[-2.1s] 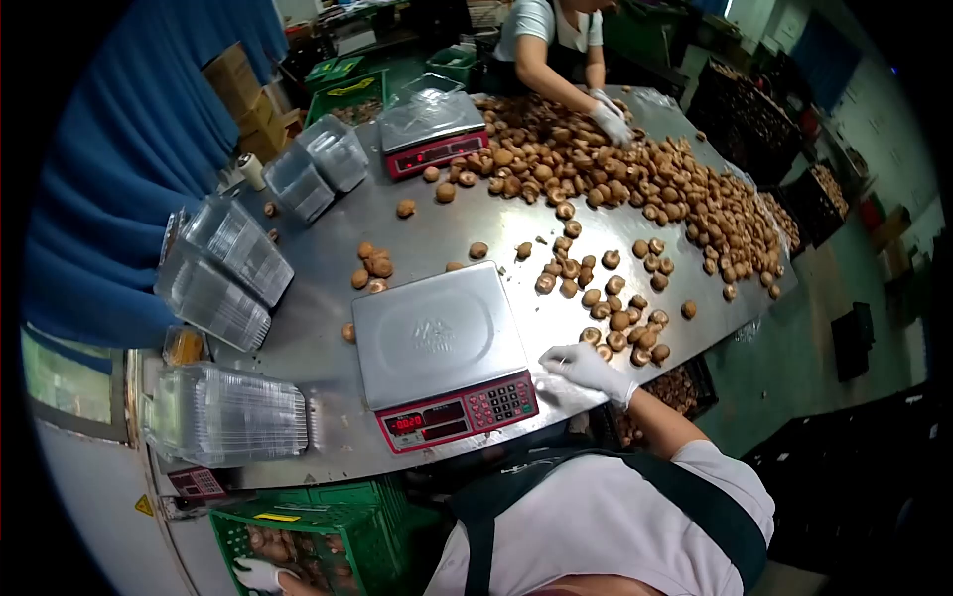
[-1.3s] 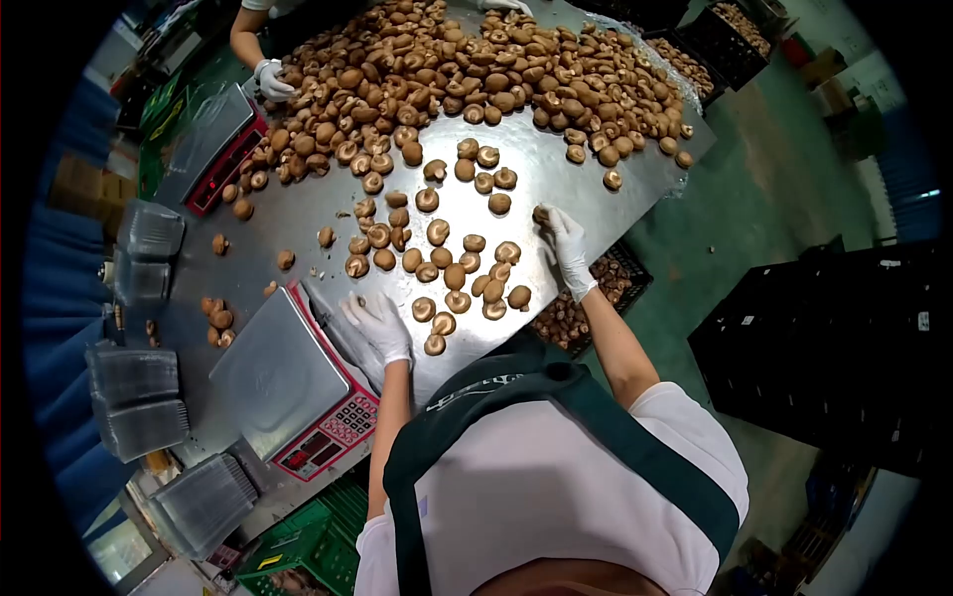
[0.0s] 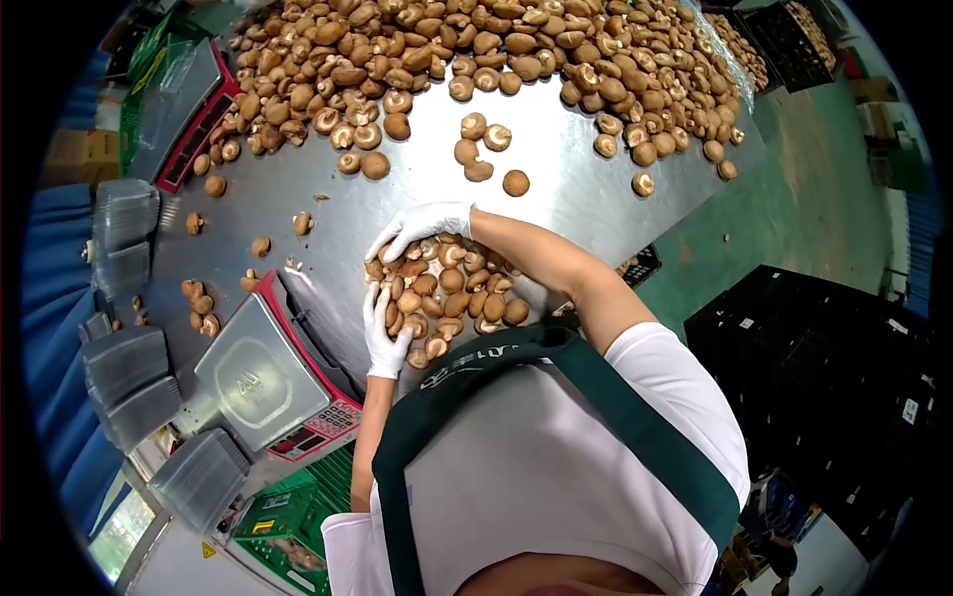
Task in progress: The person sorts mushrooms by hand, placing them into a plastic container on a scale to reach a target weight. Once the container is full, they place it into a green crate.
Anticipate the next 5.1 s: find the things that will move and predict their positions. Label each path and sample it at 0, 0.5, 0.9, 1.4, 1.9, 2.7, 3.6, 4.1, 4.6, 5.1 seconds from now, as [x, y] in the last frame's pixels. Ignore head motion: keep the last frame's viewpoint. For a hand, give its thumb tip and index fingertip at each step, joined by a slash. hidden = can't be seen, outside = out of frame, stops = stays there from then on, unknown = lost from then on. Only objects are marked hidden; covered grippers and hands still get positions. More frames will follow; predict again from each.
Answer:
small batch of brown mushrooms: [444, 295] [488, 296] [565, 286] [654, 321] hidden hidden hidden hidden hidden hidden
heap of brown mushrooms: hidden hidden hidden hidden hidden [636, 102] [631, 61] [586, 58] [493, 98] [406, 172]
left hand: [409, 323]/[387, 288] [462, 305]/[435, 278] [547, 286]/[539, 258] [645, 280]/[650, 273] [521, 303]/[526, 271] [598, 270]/[610, 243] outside [580, 2]/outside [504, 35]/[503, 38] [381, 103]/[382, 89]
right hand: [388, 263]/[373, 261] [438, 278]/[419, 269] [546, 261]/[534, 246] [676, 270]/[676, 251] [654, 310]/[651, 296] [686, 279]/[680, 269] [690, 107]/[684, 96] [633, 76]/[629, 67] [533, 56]/[528, 43] [410, 122]/[407, 81]

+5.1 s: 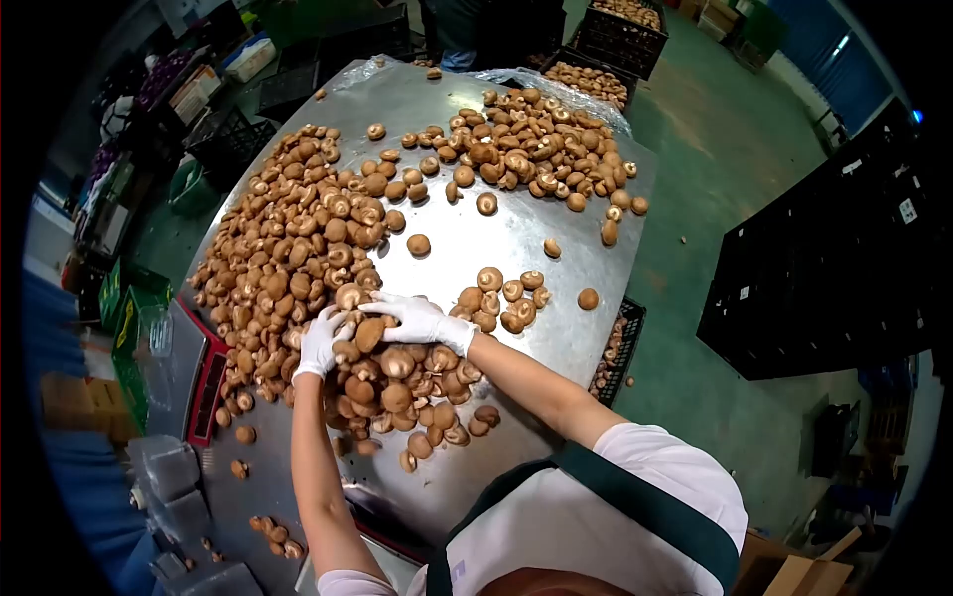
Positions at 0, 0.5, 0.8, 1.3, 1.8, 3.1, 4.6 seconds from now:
heap of brown mushrooms: [399, 375] [413, 417] [419, 428] [435, 438] [468, 471] [466, 461] hidden
left hand: [351, 328]/[344, 314] [368, 428]/[334, 416] [411, 460]/[373, 452] [441, 457]/[408, 441] [485, 501]/[467, 494] [439, 476]/[409, 474] unknown
right hand: [382, 338]/[361, 305] [433, 369]/[418, 341] [458, 334]/[455, 300] [470, 455]/[450, 432] [515, 465]/[498, 453] [529, 347]/[522, 330] [568, 247]/[573, 231]

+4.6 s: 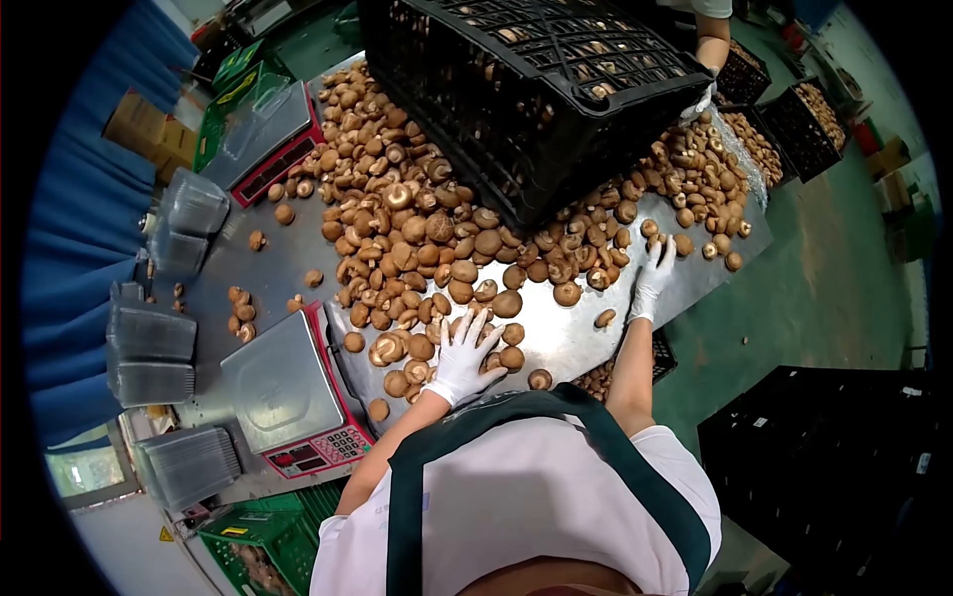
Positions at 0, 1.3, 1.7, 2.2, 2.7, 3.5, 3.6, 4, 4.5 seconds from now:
right hand: [657, 243]/[669, 236] [641, 237]/[647, 228] [644, 241]/[652, 231] unknown

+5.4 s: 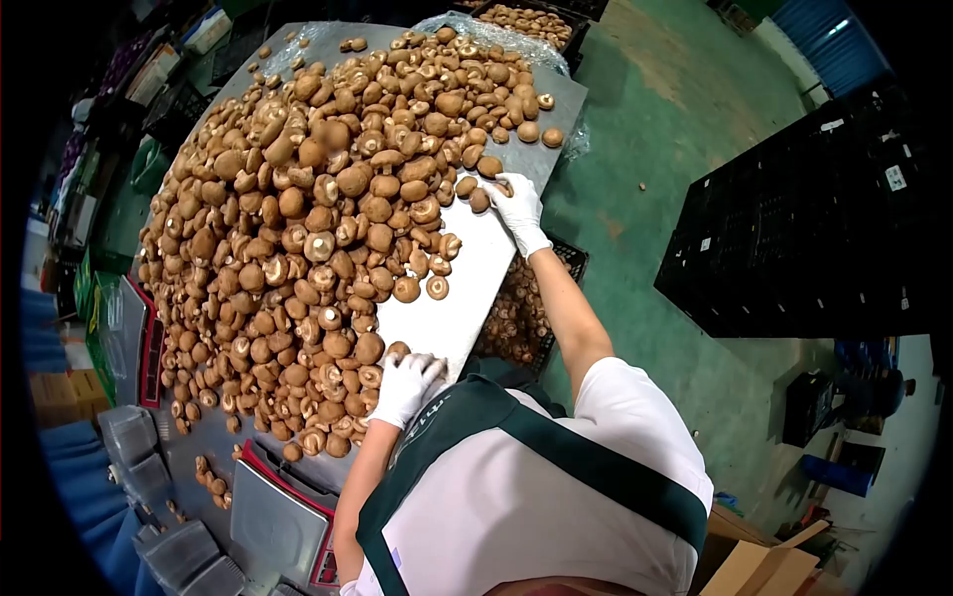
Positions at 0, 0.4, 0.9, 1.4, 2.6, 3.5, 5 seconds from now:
handful of brown mushrooms: hidden hidden [445, 253] [437, 364] [372, 426] [367, 454] outside
left hand: [439, 380]/[443, 361] [414, 343]/[410, 320] [399, 306]/[433, 291] [423, 342]/[448, 328] [343, 429]/[357, 394] [332, 452]/[359, 422] outside
right hand: [484, 187]/[498, 176] [479, 177]/[487, 155] [444, 279]/[436, 238] [465, 197]/[460, 181] [383, 333]/[357, 322] [361, 373]/[348, 342] outside

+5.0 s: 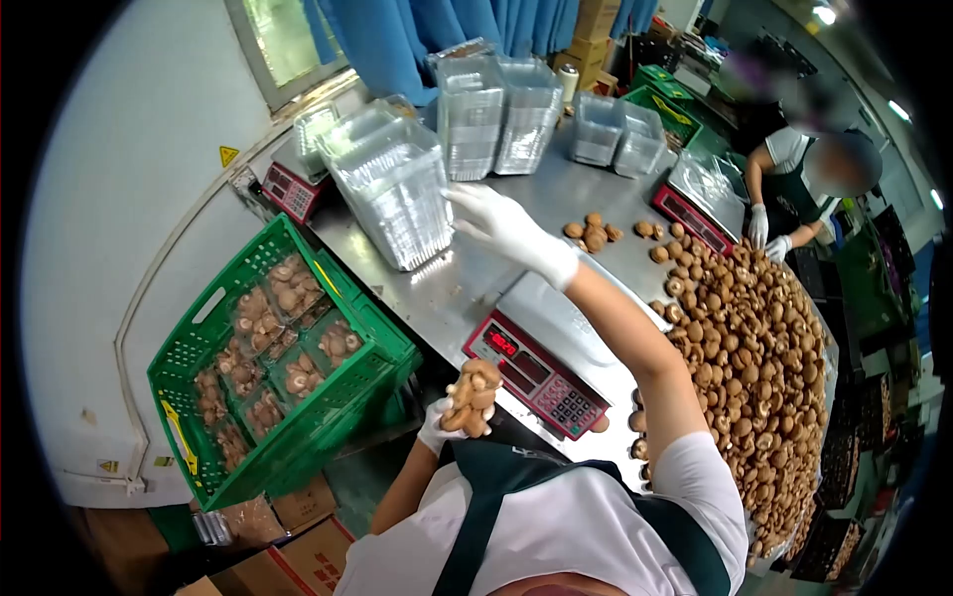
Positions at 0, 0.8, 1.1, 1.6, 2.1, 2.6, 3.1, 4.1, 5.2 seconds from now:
handful of brown mushrooms: [472, 396] [423, 368] [492, 333] [601, 321] [620, 336] [621, 343] [621, 343] [621, 343] [604, 324]
clear plastic clamshell container: [408, 206] [474, 196] [590, 325] [617, 332] stops
brown mushroom: hidden hidden hidden hidden [712, 437] [726, 469] [671, 401] [650, 415] hidden
left hand: [441, 404]/[470, 388] [398, 374]/[432, 356] [476, 334]/[502, 311] [600, 336]/[609, 297] [629, 339]/[617, 299] [677, 420]/[691, 402] [680, 387]/[674, 393] [641, 420]/[655, 404] [605, 334]/[618, 302]
right hand: [455, 225]/[447, 193] [495, 240]/[493, 233] [589, 384]/[587, 371] [647, 442]/[654, 435] [706, 441]/[720, 435] [735, 478]/[733, 461] [669, 434]/[672, 416] [661, 434]/[671, 414] [609, 357]/[633, 328]

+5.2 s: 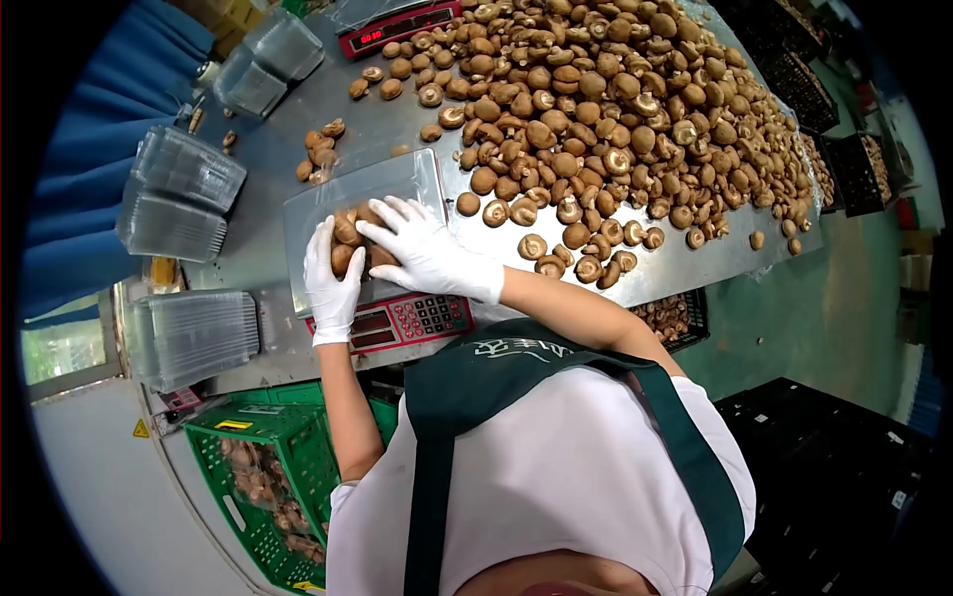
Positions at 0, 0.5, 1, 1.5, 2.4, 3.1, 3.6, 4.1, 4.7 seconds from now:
handful of brown mushrooms: [354, 241] [386, 247] stops
brown mushroom: hidden hidden hidden hidden [553, 118] [718, 288] hidden hidden hidden
brown mushroom: hidden hidden hidden hidden hidden hidden [569, 131] [433, 184] [396, 209]
left hand: [360, 251]/[332, 219] [290, 280]/[279, 263] [337, 263]/[333, 240] [346, 284]/[344, 278] [336, 261]/[332, 251] [343, 230]/[340, 221] [307, 283]/[303, 274] [296, 280]/[294, 271] [292, 295]/[288, 286]
right hand: [376, 271]/[364, 223] [548, 199]/[550, 177] [564, 195]/[575, 173] [553, 177]/[561, 147] [542, 150]/[546, 131] [720, 277]/[728, 276] [584, 135]/[575, 124] [441, 194]/[435, 166] [451, 178]/[446, 160]

